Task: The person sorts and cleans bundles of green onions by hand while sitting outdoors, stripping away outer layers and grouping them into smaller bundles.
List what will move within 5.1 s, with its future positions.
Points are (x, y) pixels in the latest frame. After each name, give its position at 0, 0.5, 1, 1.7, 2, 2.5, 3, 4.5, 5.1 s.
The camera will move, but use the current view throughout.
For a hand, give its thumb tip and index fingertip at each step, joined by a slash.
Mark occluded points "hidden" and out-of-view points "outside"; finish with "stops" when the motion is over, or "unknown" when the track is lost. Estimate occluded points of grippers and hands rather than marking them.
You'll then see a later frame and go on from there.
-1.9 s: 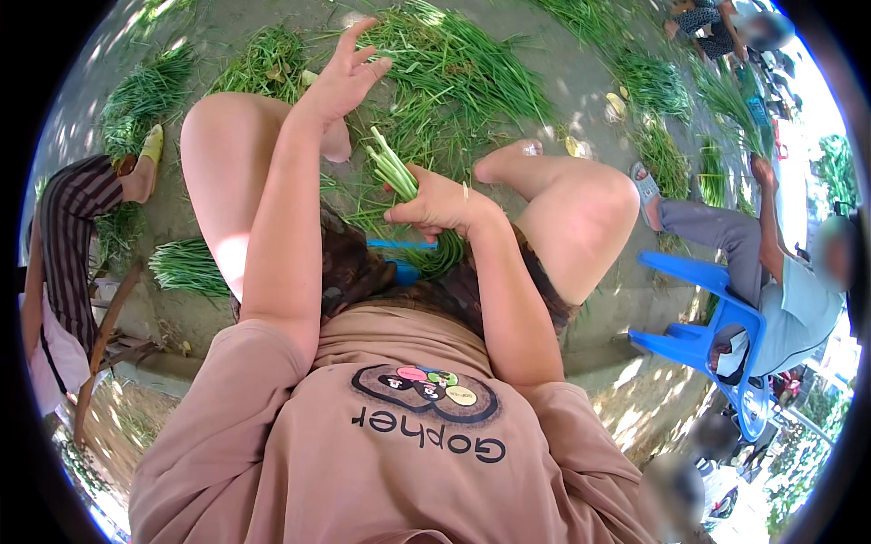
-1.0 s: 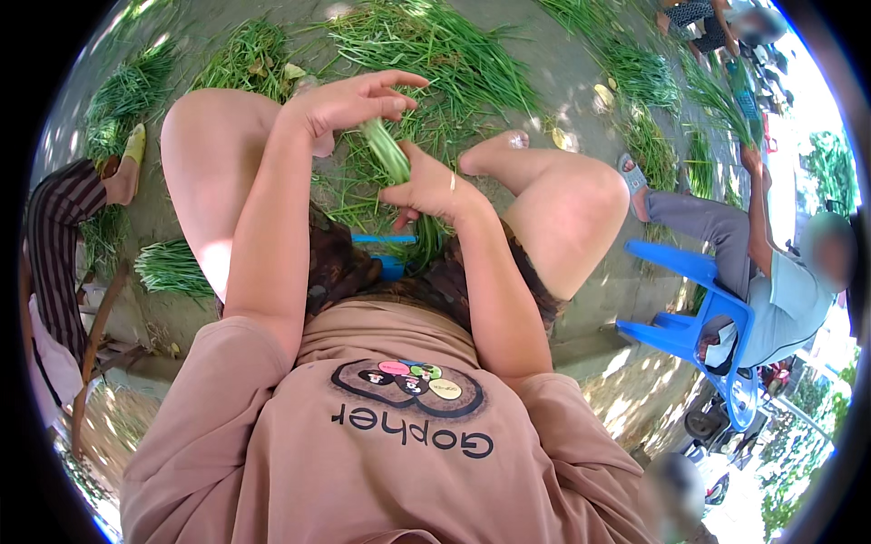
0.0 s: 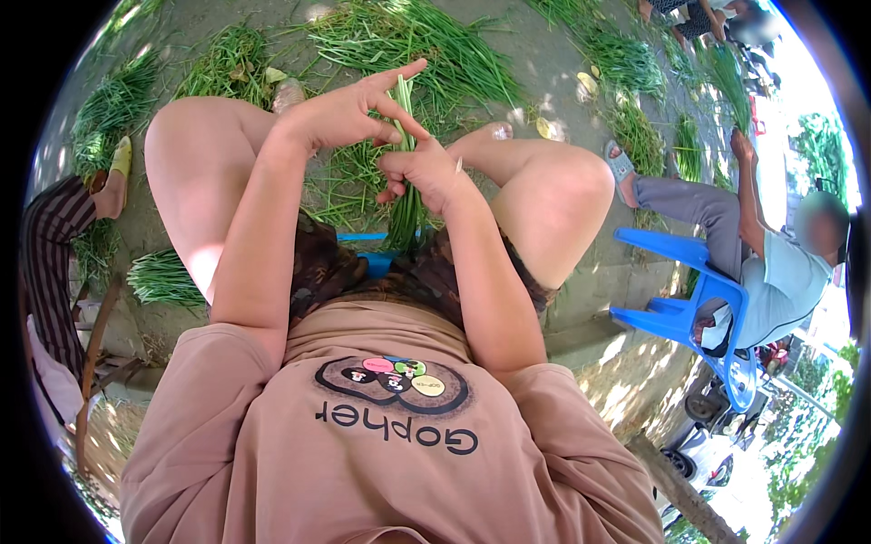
bunch of green onions: (408, 174) (401, 174) (407, 174) (399, 177) (391, 180) (383, 183) (384, 190) (538, 125) (533, 95)
left hand: (385, 139)/(418, 128) (376, 112)/(384, 114) (391, 97)/(397, 54) (400, 121)/(426, 76) (381, 129)/(410, 69) (353, 121)/(394, 72) (357, 106)/(395, 60) (391, 87)/(413, 68) (387, 95)/(405, 85)
right hand: (379, 165)/(378, 138) (367, 165)/(374, 146) (383, 144)/(387, 142) (376, 163)/(381, 163) (365, 172)/(369, 172) (359, 178)/(362, 173) (362, 183)/(364, 180) (647, 121)/(652, 128) (634, 121)/(642, 144)

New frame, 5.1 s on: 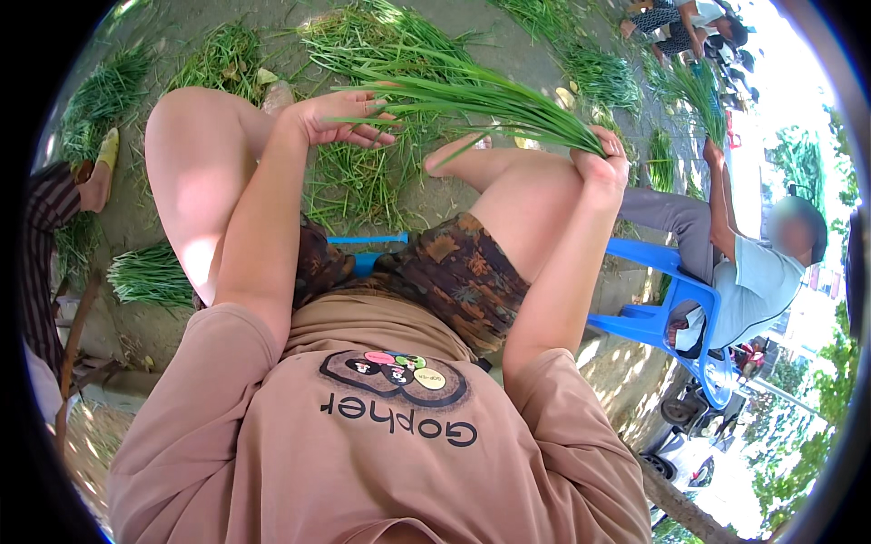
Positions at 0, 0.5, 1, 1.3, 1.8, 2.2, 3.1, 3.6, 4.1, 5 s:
bunch of green onions: (517, 109) (512, 117) (519, 127) (525, 142) (520, 151) (525, 155) (517, 167) (520, 163) (519, 164) (504, 164)
left hand: (384, 101)/(399, 93) (370, 86)/(381, 77) (344, 71)/(355, 65) (348, 68)/(357, 62) (370, 79)/(391, 68) (387, 139)/(404, 140) (363, 111)/(369, 123) (394, 155)/(405, 168) (419, 177)/(417, 208) (459, 207)/(436, 232)
right hand: (611, 134)/(617, 155) (610, 134)/(616, 153) (615, 139)/(618, 153) (632, 159)/(632, 161) (630, 156)/(631, 157) (625, 147)/(626, 151) (569, 113)/(566, 116) (581, 117)/(576, 119) (588, 123)/(583, 125) (524, 110)/(523, 118)

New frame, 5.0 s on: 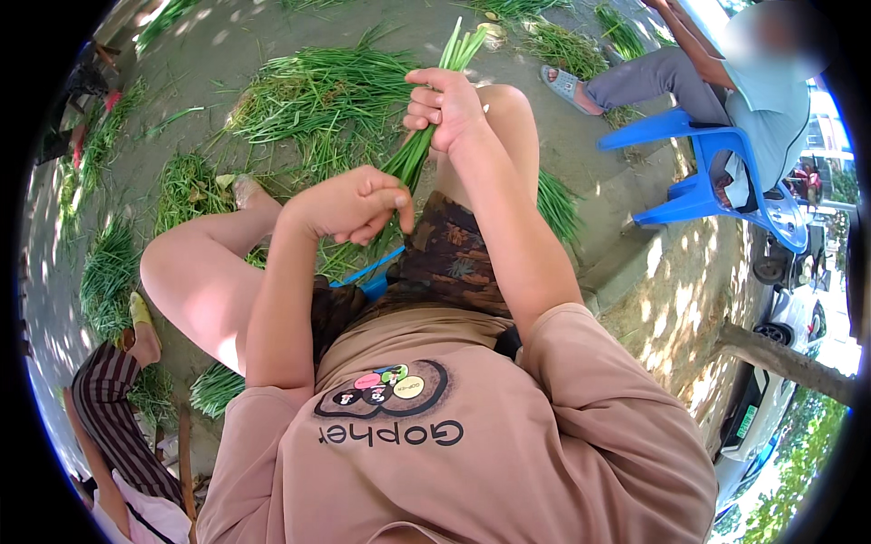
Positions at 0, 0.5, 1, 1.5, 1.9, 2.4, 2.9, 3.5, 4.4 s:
bunch of green onions: (425, 132) (434, 126) (390, 128) (390, 144) (383, 149) (364, 164) (381, 153) (472, 55) (395, 27)
left hand: (406, 196)/(400, 229) (433, 225)/(415, 232) (338, 180)/(354, 109) (341, 228)/(381, 185) (337, 186)/(333, 132) (388, 171)/(399, 178) (399, 161)/(405, 160) (388, 261)/(391, 255) (332, 148)/(323, 142)
right hand: (414, 72)/(418, 80) (418, 73)/(425, 80) (365, 113)/(372, 111) (370, 125)/(374, 129) (364, 97)/(369, 103) (331, 108)/(340, 110) (345, 94)/(357, 98) outside (349, 21)/(364, 28)

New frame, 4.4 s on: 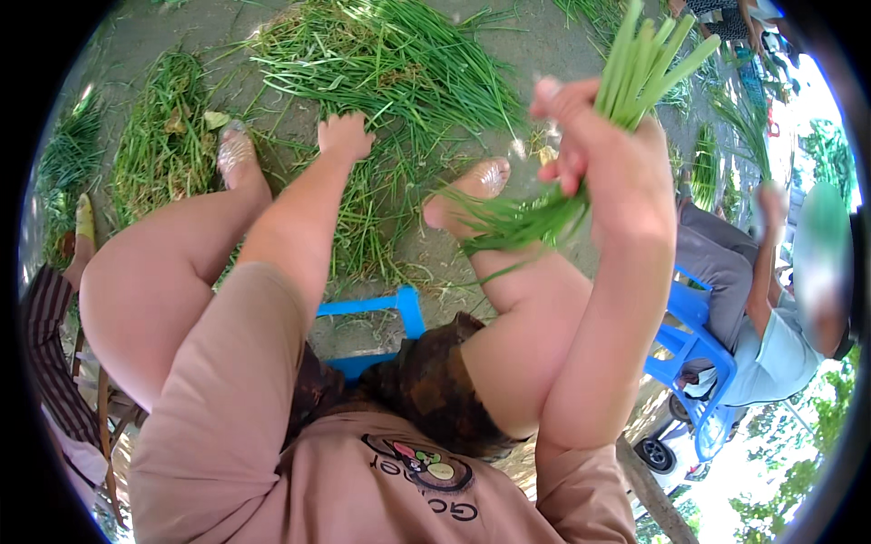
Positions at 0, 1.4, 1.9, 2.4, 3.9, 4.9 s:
bunch of green onions: (585, 184) (498, 233) (538, 235) (605, 220) (462, 217) (452, 203)
single green onion stalk: hidden (364, 242) (413, 257) (539, 184) hidden hidden
single green onion stalk: hidden hidden hidden hidden (378, 175) (428, 195)
left hand: (362, 137)/(355, 119) (440, 209)/(455, 56) (427, 275)/(475, 167) (316, 281)/(331, 258) (385, 191)/(390, 188) (310, 111)/(328, 103)
right hand: (530, 90)/(536, 116) (438, 125)/(443, 163) (477, 143)/(495, 171) (644, 125)/(623, 149) (404, 175)/(408, 154) (463, 100)/(453, 122)

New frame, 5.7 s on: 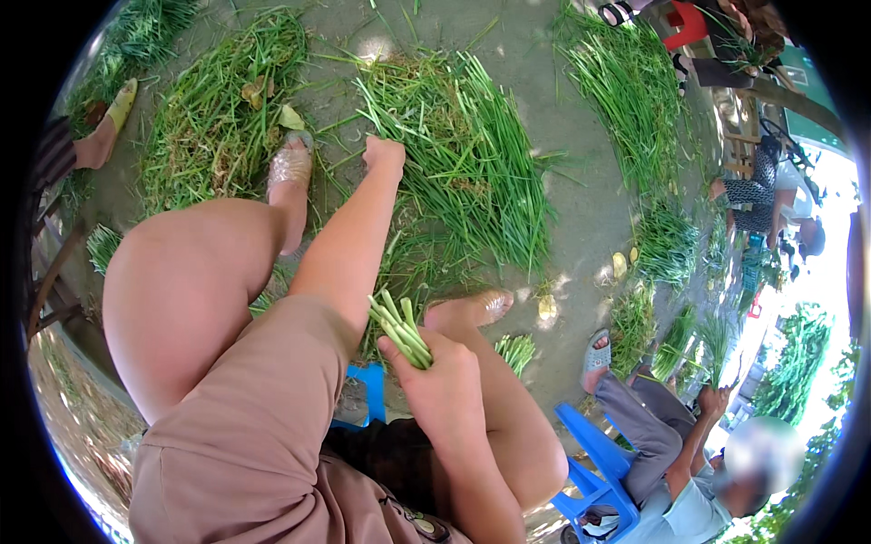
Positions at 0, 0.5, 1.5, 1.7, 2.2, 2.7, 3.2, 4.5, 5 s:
bunch of green onions: (419, 358) (481, 334) (490, 386) (484, 388) (488, 385) (484, 391) (448, 375) (418, 398) (406, 390)
single green onion stalk: hidden (379, 151) (460, 355) (458, 348) (459, 363) hidden hidden hidden hidden
left hand: (389, 140)/(376, 144) (382, 112)/(393, 109) (467, 350)/(482, 344) (464, 341)/(478, 333) (447, 350)/(448, 353) (356, 292)/(387, 247) (407, 343)/(440, 304) (389, 383)/(471, 275) (377, 344)/(471, 246)
right hand: (398, 345)/(407, 336) (453, 319)/(457, 309) (544, 352)/(526, 324) (537, 358)/(532, 314) (488, 347)/(499, 323) (537, 334)/(535, 333) (500, 315)/(499, 315) (383, 379)/(392, 345) (368, 372)/(373, 342)

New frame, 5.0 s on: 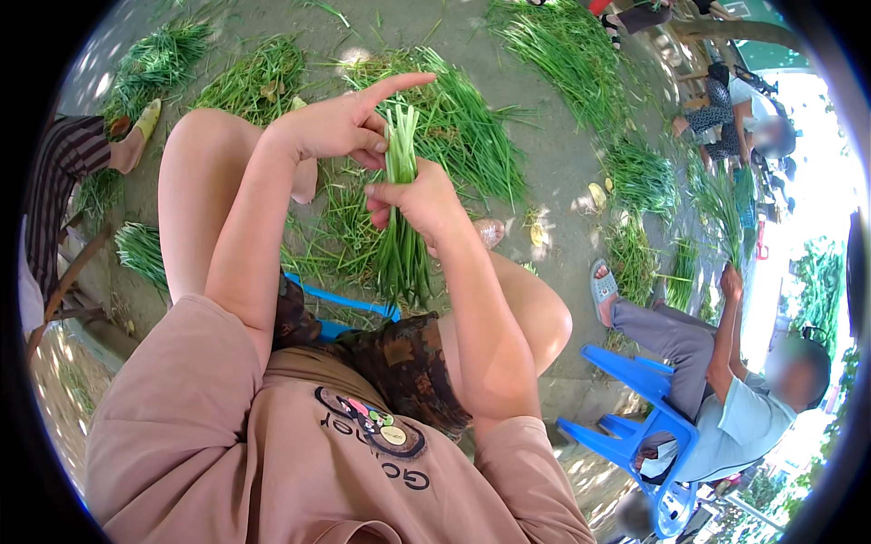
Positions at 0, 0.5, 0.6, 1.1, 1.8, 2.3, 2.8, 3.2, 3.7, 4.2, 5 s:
bunch of green onions: (401, 204) (393, 205) (390, 204) (388, 212) (397, 209) (392, 208) (391, 214) (385, 228) (453, 197) (408, 204) (379, 228)
single green onion stalk: hidden hidden hidden hidden hidden hidden hidden hidden hidden (393, 110) (422, 156)
left hand: (375, 150)/(421, 81) (386, 129)/(420, 84) (385, 125)/(416, 84) (380, 116)/(412, 83) (381, 137)/(418, 70) (374, 153)/(431, 90) (354, 143)/(415, 91) (356, 145)/(397, 102) (388, 117)/(390, 122) (403, 116)/(381, 115) (380, 159)/(380, 139)
right hand: (371, 186)/(374, 175) (366, 178)/(371, 171) (363, 182)/(371, 176) (359, 182)/(370, 186) (365, 183)/(378, 181) (355, 192)/(366, 192) (354, 197)/(362, 196) (348, 223)/(363, 222) (420, 188)/(432, 195) (393, 208)/(396, 204) (373, 228)/(371, 229)

